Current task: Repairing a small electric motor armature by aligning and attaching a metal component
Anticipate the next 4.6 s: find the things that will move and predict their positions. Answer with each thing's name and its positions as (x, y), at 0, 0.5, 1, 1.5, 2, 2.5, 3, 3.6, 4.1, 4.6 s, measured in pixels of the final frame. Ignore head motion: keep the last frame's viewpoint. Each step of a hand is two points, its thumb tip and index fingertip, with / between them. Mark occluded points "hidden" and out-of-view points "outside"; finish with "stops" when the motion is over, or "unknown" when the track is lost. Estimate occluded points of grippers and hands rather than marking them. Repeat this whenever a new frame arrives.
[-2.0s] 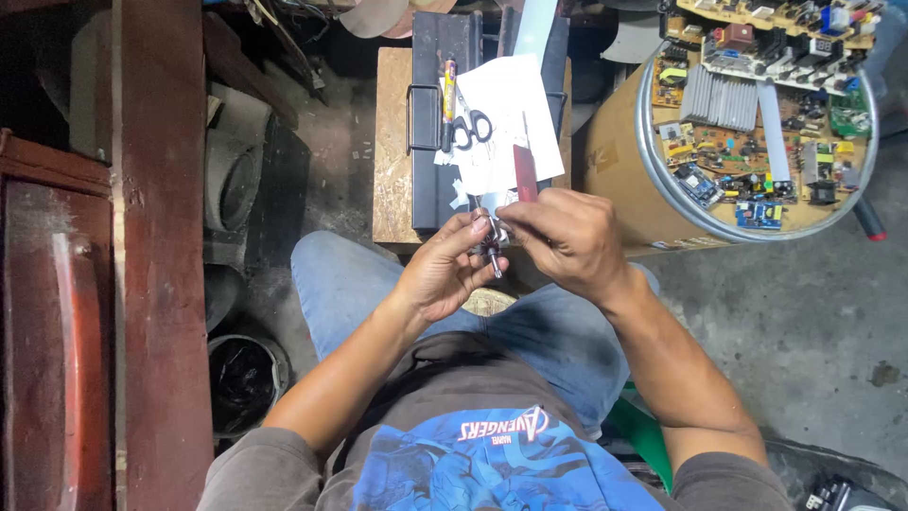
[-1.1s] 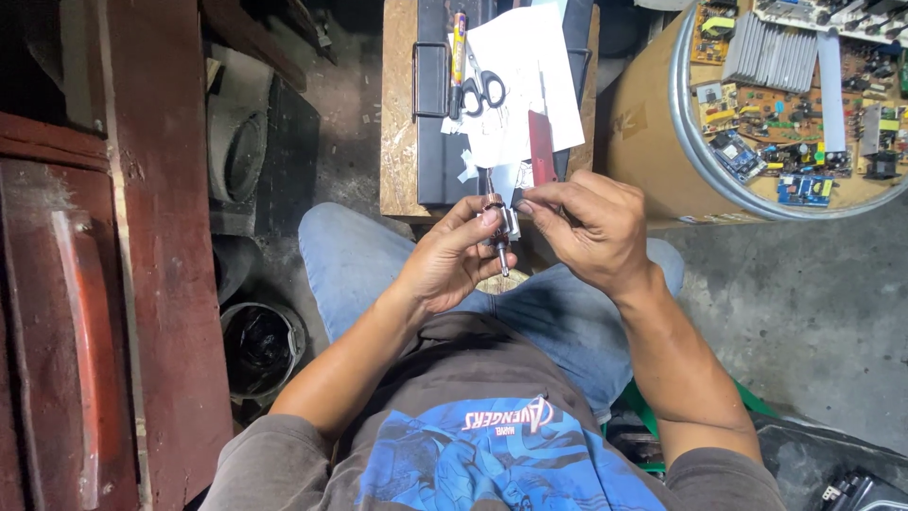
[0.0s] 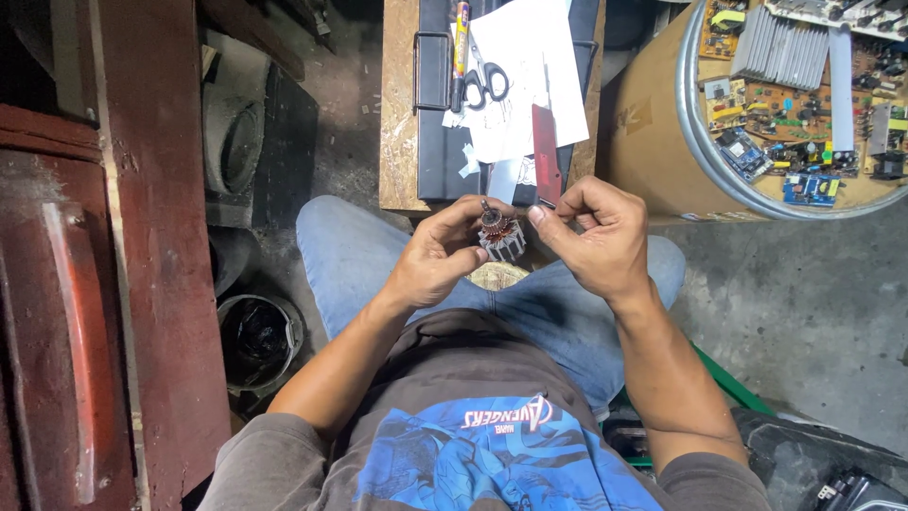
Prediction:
small motor armature with copper windings: (498, 234) (499, 234) (493, 233) (482, 205) (486, 204) (488, 225) (494, 228) stops
left hand: (492, 254)/(509, 211) (485, 254)/(505, 212) (480, 250)/(496, 202) (462, 223)/(488, 177) (469, 213)/(489, 184) (483, 219)/(484, 209) (487, 228)/(486, 212) (494, 252)/(495, 207) (487, 253)/(496, 212) (483, 251)/(495, 212)
right hand: (535, 210)/(559, 226) (531, 207)/(555, 227) (530, 215)/(551, 236) (523, 229)/(539, 250) (514, 238)/(537, 253) (512, 223)/(523, 223) (513, 203)/(529, 211) (522, 197)/(546, 213) (527, 201)/(551, 222) (526, 203)/(550, 224)

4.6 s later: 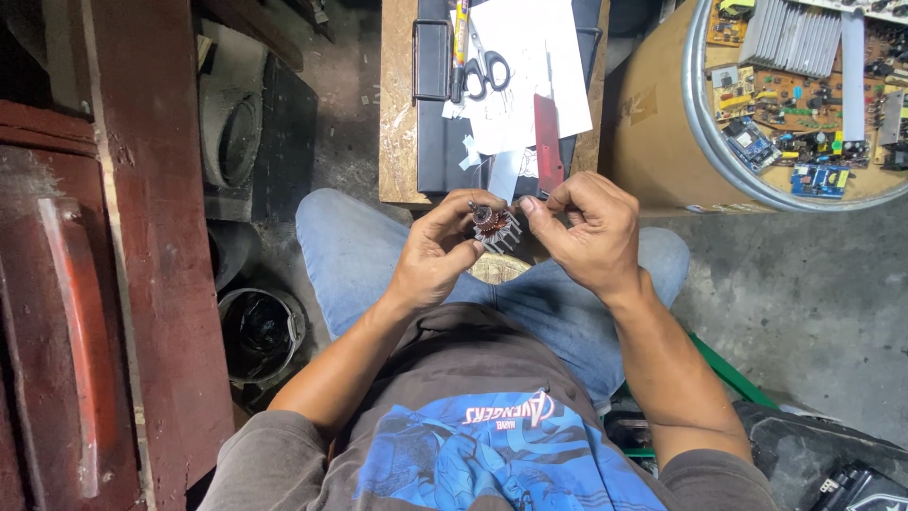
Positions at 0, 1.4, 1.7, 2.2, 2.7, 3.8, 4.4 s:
small motor armature with copper windings: (494, 227) (483, 200) (487, 203) (487, 220) (489, 222) (497, 212) (500, 213)
left hand: (483, 245)/(495, 206) (464, 218)/(486, 178) (467, 209)/(482, 189) (485, 205)/(483, 202) (485, 208)/(485, 206) (500, 219)/(495, 182) (504, 232)/(497, 177)
right hand: (527, 196)/(551, 217) (516, 236)/(535, 244) (514, 241)/(531, 243) (512, 215)/(512, 216) (511, 204)/(516, 201) (519, 199)/(523, 201) (524, 191)/(538, 197)

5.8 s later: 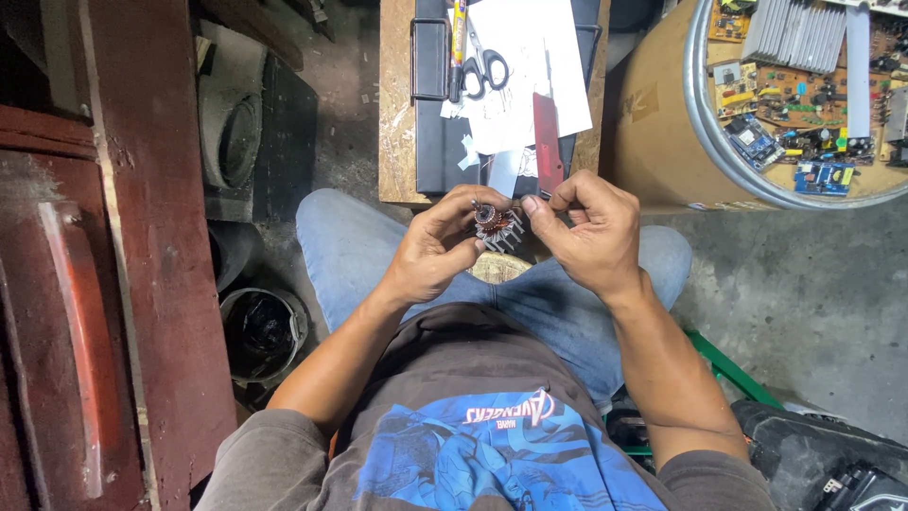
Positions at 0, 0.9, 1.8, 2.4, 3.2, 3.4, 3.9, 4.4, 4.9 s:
small motor armature with copper windings: (495, 226) (473, 203) (483, 203) (491, 222) stops
left hand: (487, 244)/(502, 205) (457, 224)/(474, 171) (466, 209)/(479, 185) (485, 214)/(484, 205) (499, 244)/(497, 200) (492, 242)/(495, 192) (483, 250)/(497, 199) (486, 246)/(501, 207) (484, 247)/(499, 211)
right hand: (529, 197)/(554, 217) (523, 223)/(519, 222) (513, 225)/(504, 223) (510, 204)/(512, 206) (512, 201)/(520, 203) (516, 201)/(529, 204) (525, 206)/(542, 210) stops

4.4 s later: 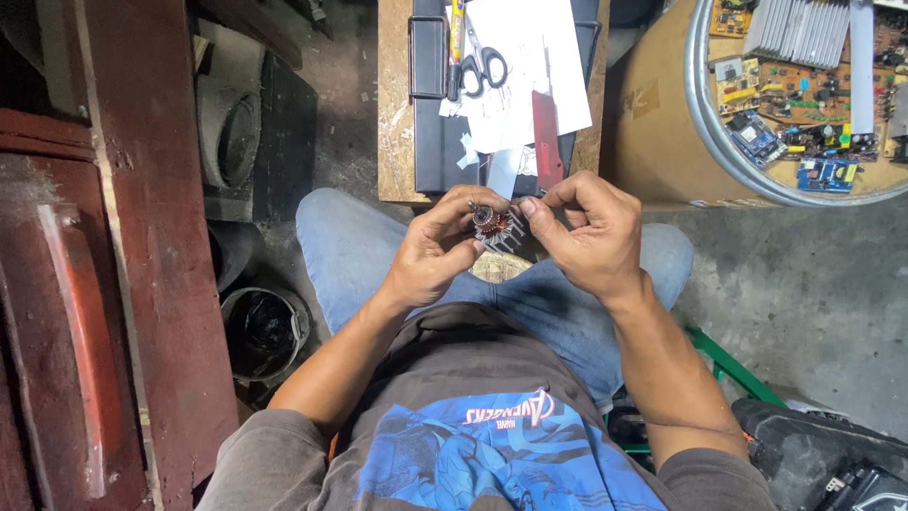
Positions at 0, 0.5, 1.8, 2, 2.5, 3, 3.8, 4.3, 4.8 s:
small motor armature with copper windings: (494, 227) (493, 229) (478, 206) (479, 205) (481, 209) (487, 223) stops
left hand: (486, 246)/(501, 207) (484, 248)/(499, 211) (463, 228)/(483, 178) (460, 223)/(484, 173) (465, 209)/(474, 186) (482, 212)/(482, 203) stops
right hand: (529, 199)/(547, 209) (528, 203)/(546, 214) (518, 227)/(508, 220) (515, 234)/(506, 223) (515, 223)/(503, 223) (505, 210)/(511, 208) (512, 193)/(515, 192) (512, 191)/(515, 190) (519, 190)/(523, 191)

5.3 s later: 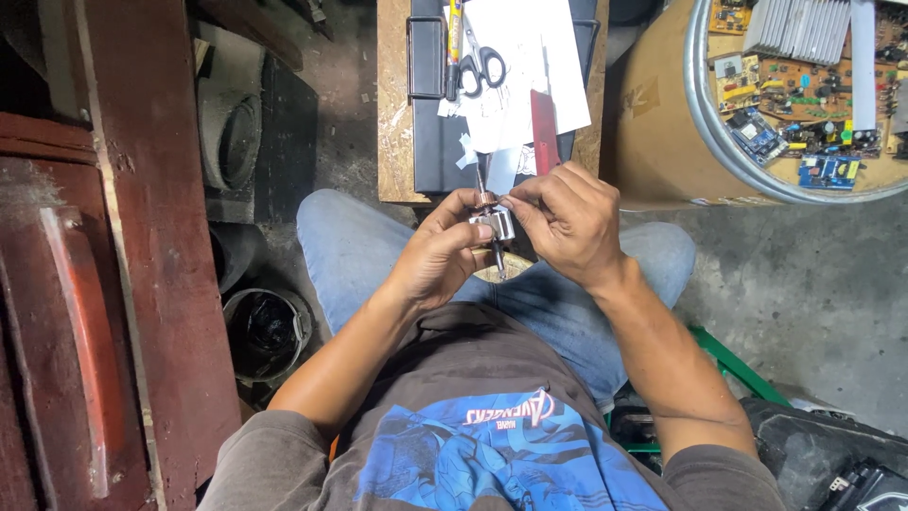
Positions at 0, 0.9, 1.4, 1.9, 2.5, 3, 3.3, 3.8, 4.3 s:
left hand: (491, 231)/(490, 202) (495, 247)/(494, 193) (486, 246)/(496, 193) (485, 246)/(496, 195) stops
right hand: (509, 191)/(513, 192) (519, 196)/(540, 205) (523, 197)/(544, 205) (523, 196)/(542, 204) (521, 198)/(540, 208) (524, 199)/(540, 208) (523, 198)/(540, 209) (522, 205)/(539, 215) (522, 222)/(529, 228)

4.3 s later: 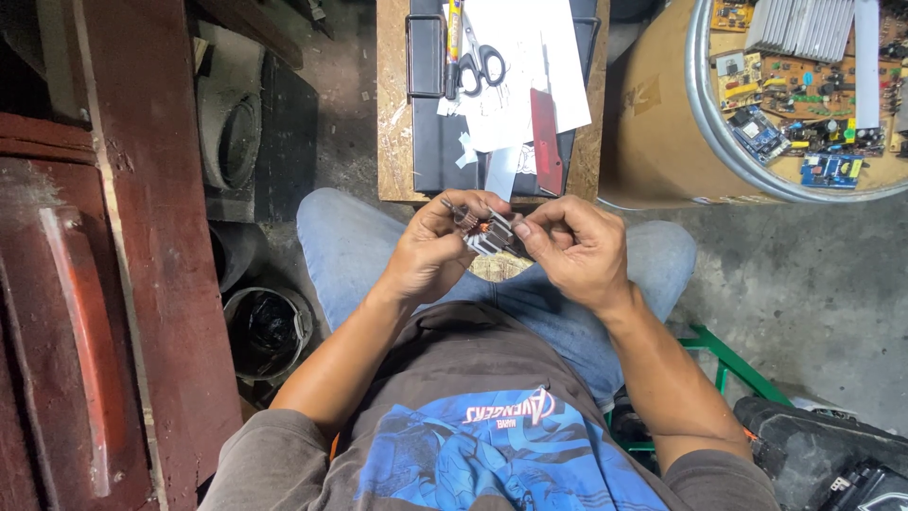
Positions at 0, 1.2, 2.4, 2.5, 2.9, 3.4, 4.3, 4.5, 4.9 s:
small motor armature with copper windings: (485, 231) (483, 193) (482, 196) (484, 194) (488, 201) (490, 220) stops
left hand: (479, 249)/(483, 213) (466, 222)/(493, 149) (465, 217)/(490, 170) (468, 216)/(490, 168) (471, 212)/(486, 184) (485, 212)/(488, 205) (492, 219)/(493, 205) (496, 229)/(494, 200) (501, 234)/(492, 201)
right hand: (522, 221)/(530, 227) (527, 221)/(516, 213) (517, 233)/(510, 226) (520, 232)/(515, 224) (518, 226)/(511, 221) (507, 215)/(502, 211) (509, 200)/(509, 202) stops

